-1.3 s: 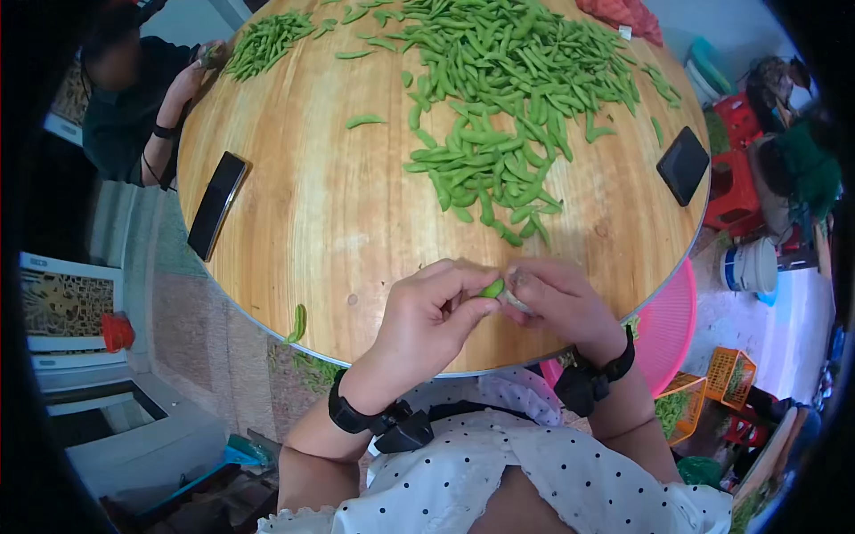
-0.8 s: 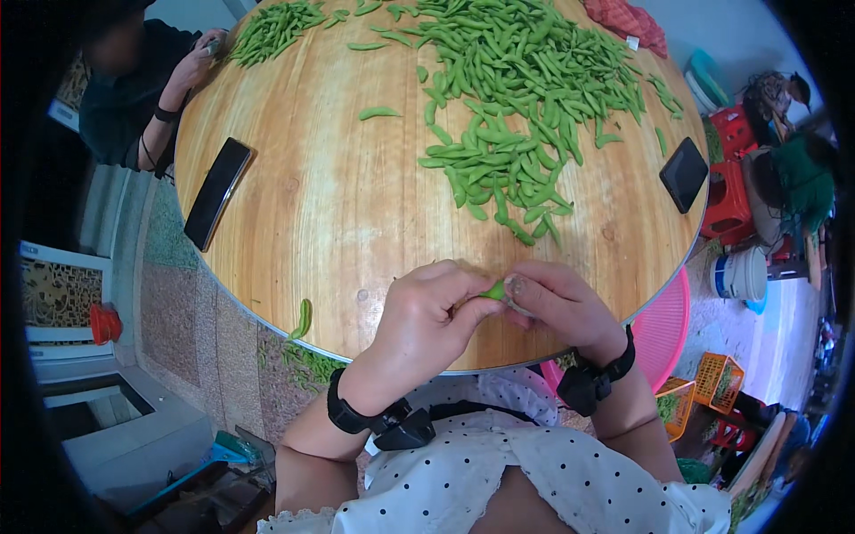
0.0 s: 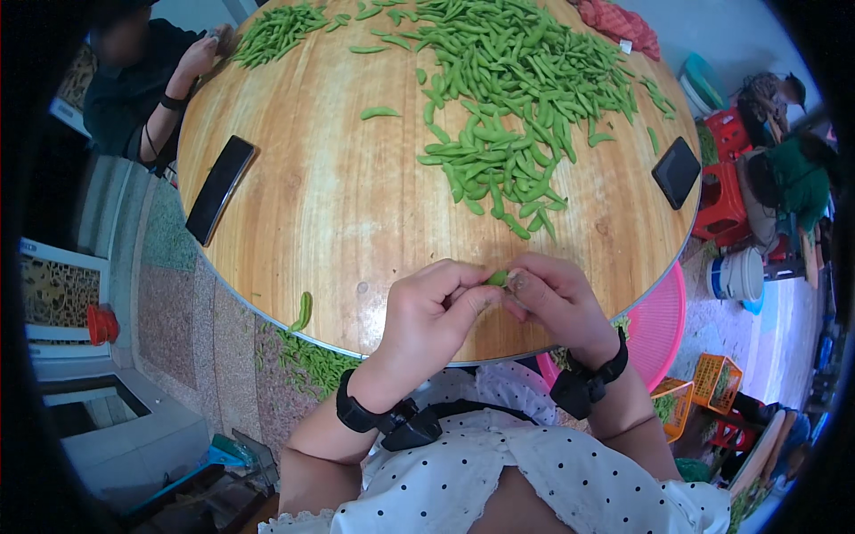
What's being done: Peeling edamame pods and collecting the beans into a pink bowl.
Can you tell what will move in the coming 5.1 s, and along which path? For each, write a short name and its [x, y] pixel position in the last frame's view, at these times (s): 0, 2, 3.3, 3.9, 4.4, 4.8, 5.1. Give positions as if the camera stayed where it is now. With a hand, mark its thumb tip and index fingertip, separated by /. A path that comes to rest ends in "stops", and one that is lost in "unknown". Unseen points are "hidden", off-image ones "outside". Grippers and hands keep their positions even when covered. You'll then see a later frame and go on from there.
green edamame pod: [497, 278] [537, 258] [507, 267] [520, 269] [521, 281] [519, 300] [523, 303]
left hand: [491, 289]/[486, 281] [524, 272]/[530, 257] [499, 271]/[506, 269] [509, 281]/[512, 276] [508, 286]/[497, 256] [514, 303]/[506, 275] [511, 307]/[513, 288]
right hand: [514, 279]/[505, 299] [551, 255]/[548, 251] [511, 287]/[522, 293] [541, 267]/[540, 254] [521, 307]/[528, 289] [529, 319]/[534, 308] [537, 323]/[540, 315]

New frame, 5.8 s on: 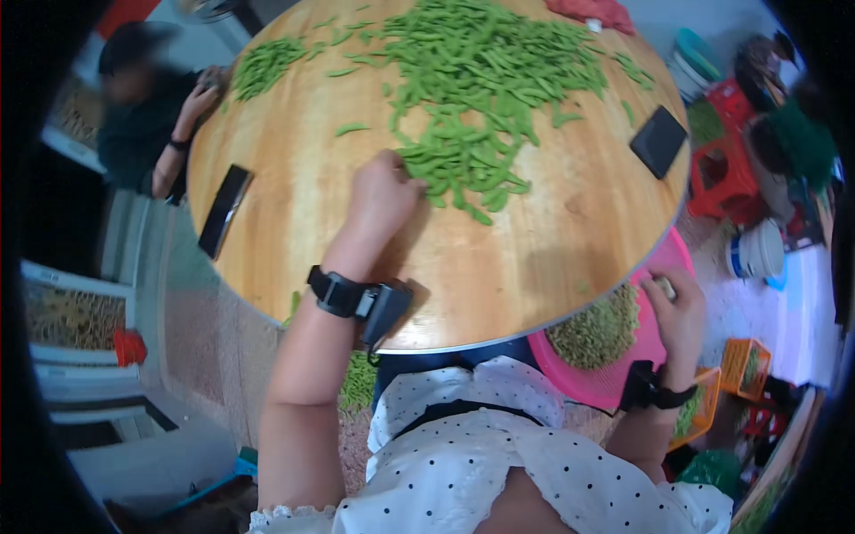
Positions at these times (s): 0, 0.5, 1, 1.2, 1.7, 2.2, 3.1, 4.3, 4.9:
green edamame pod: hidden [402, 200] [454, 243] [441, 235] [460, 254] [464, 254] [472, 273] [488, 268] [489, 278]
left hand: [416, 183]/[399, 163] [398, 214]/[405, 204] [441, 239]/[432, 211] [446, 253]/[447, 227] [455, 276]/[455, 260] [460, 280]/[455, 265] [464, 276]/[470, 285] [481, 274]/[480, 286] [479, 275]/[475, 292]
right hand: [647, 285]/[652, 271] [638, 290]/[642, 278] [481, 239]/[478, 241] [475, 239]/[465, 241] [466, 268]/[465, 272] [469, 270]/[468, 277] [482, 272]/[480, 260] [498, 280]/[491, 262] [502, 275]/[497, 258]

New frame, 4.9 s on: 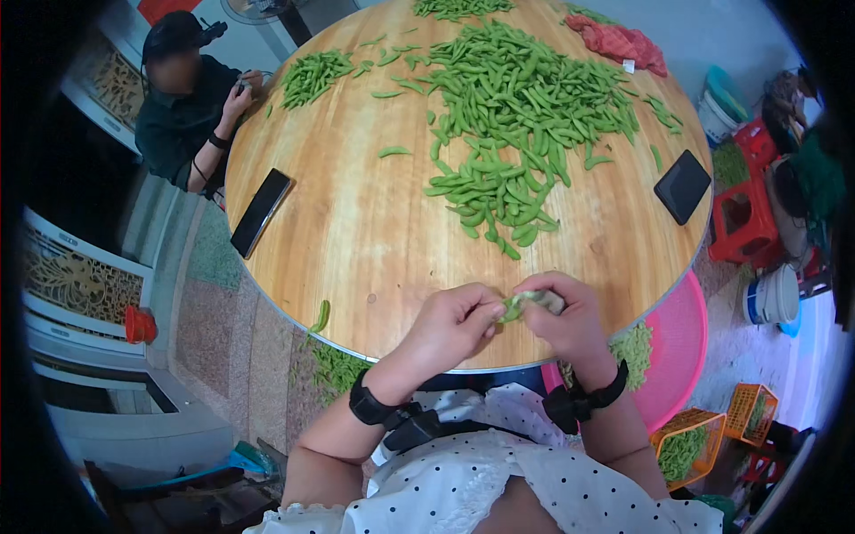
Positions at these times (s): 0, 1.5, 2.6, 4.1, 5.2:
green edamame pod: hidden hidden hidden [509, 277] [503, 294]
left hand: [503, 305]/[498, 320] [493, 292]/[497, 283] [485, 292]/[494, 295] [500, 288]/[506, 271] [494, 306]/[497, 288]
right hand: [524, 306]/[521, 289] [516, 273]/[504, 300] [497, 303]/[508, 302] [531, 280]/[511, 302] [518, 288]/[504, 313]

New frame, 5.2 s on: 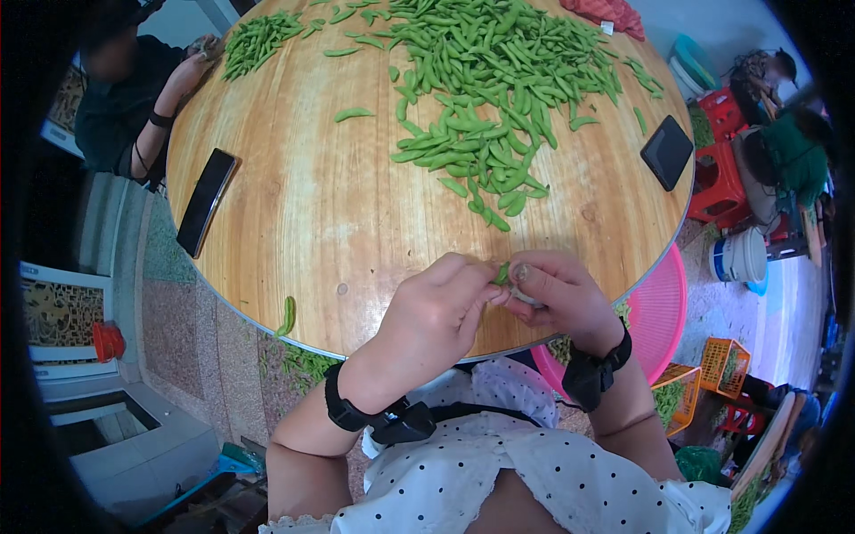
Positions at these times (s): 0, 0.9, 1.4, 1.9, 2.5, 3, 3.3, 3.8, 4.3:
left hand: [491, 289]/[495, 268] [495, 287]/[498, 276] [498, 294]/[507, 277] [497, 282]/[497, 269] [488, 270]/[496, 271] [493, 288]/[502, 274] [352, 332]/[347, 316] [461, 186]/[472, 175] [506, 270]/[507, 252]
right hand: [519, 267]/[502, 294] [529, 258]/[511, 294] [529, 267]/[517, 302] [530, 261]/[516, 289] [515, 292]/[518, 294] [530, 295]/[530, 282] [654, 338]/[653, 319] [647, 307]/[649, 296] [534, 249]/[517, 276]

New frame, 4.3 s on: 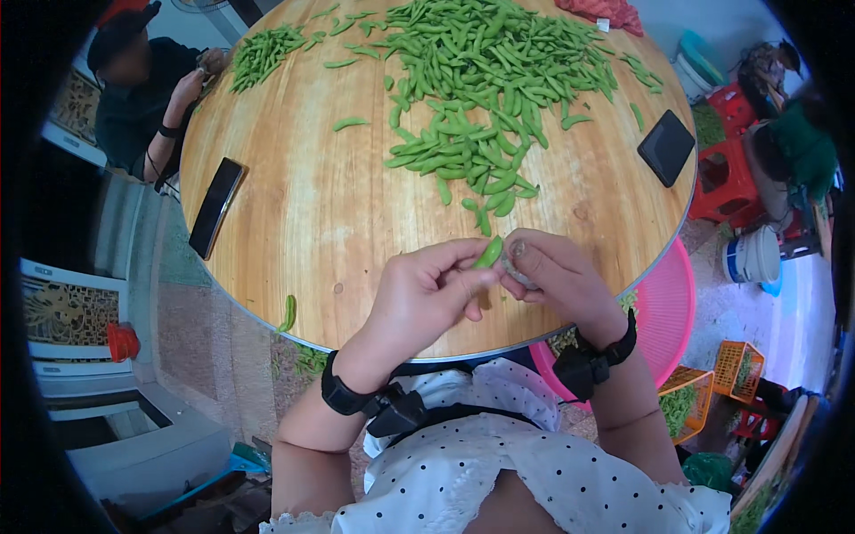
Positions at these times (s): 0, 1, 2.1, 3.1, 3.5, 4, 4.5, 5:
green edamame pod: [488, 254] [469, 263] [488, 271] [531, 287] [520, 277] [516, 258] [518, 270] [450, 316]
left hand: [489, 269]/[492, 252] [446, 260]/[467, 262] [486, 281]/[485, 272] [508, 287]/[513, 280] [501, 303]/[503, 283] [493, 269]/[503, 268] [493, 280]/[501, 288] [426, 321]/[436, 309]
right hand: [514, 248]/[500, 275] [476, 286]/[476, 285] [492, 253]/[501, 260] [634, 317]/[633, 303] [531, 288]/[527, 287] [524, 269]/[526, 272] [511, 286]/[518, 289] [587, 334]/[588, 320]

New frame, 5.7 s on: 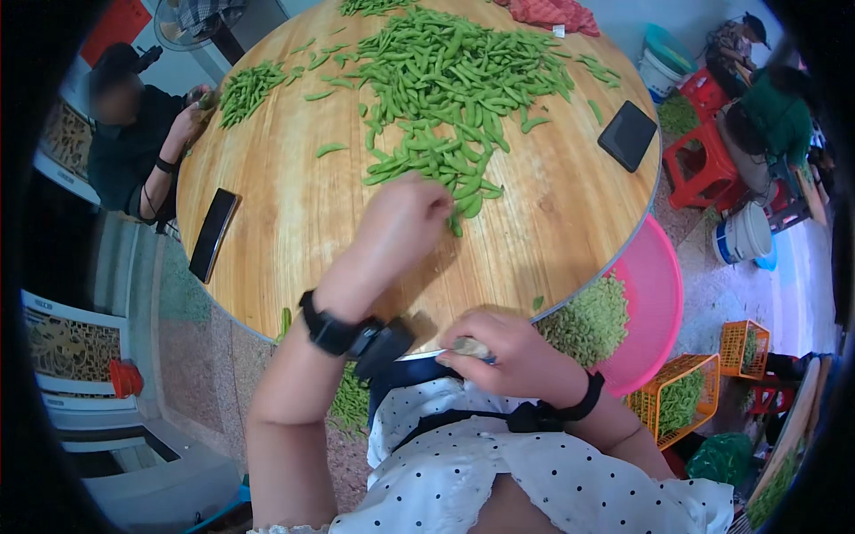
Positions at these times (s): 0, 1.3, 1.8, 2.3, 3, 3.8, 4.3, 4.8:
green edamame pod: hidden [439, 269] [445, 267] [455, 268] [493, 270] [516, 258] [529, 273] [493, 295]
left hand: [443, 211]/[444, 199] [430, 294]/[432, 272] [437, 289]/[433, 278] [430, 270]/[444, 276] [476, 285]/[481, 284] [506, 270]/[508, 276] [513, 271]/[519, 282] [494, 305]/[490, 289]
right hand: [447, 363]/[456, 344] [452, 268]/[446, 290] [455, 271]/[456, 294] [463, 286]/[463, 293] [492, 285]/[501, 289] [517, 292]/[516, 269] [576, 296]/[585, 279] [517, 287]/[517, 291]

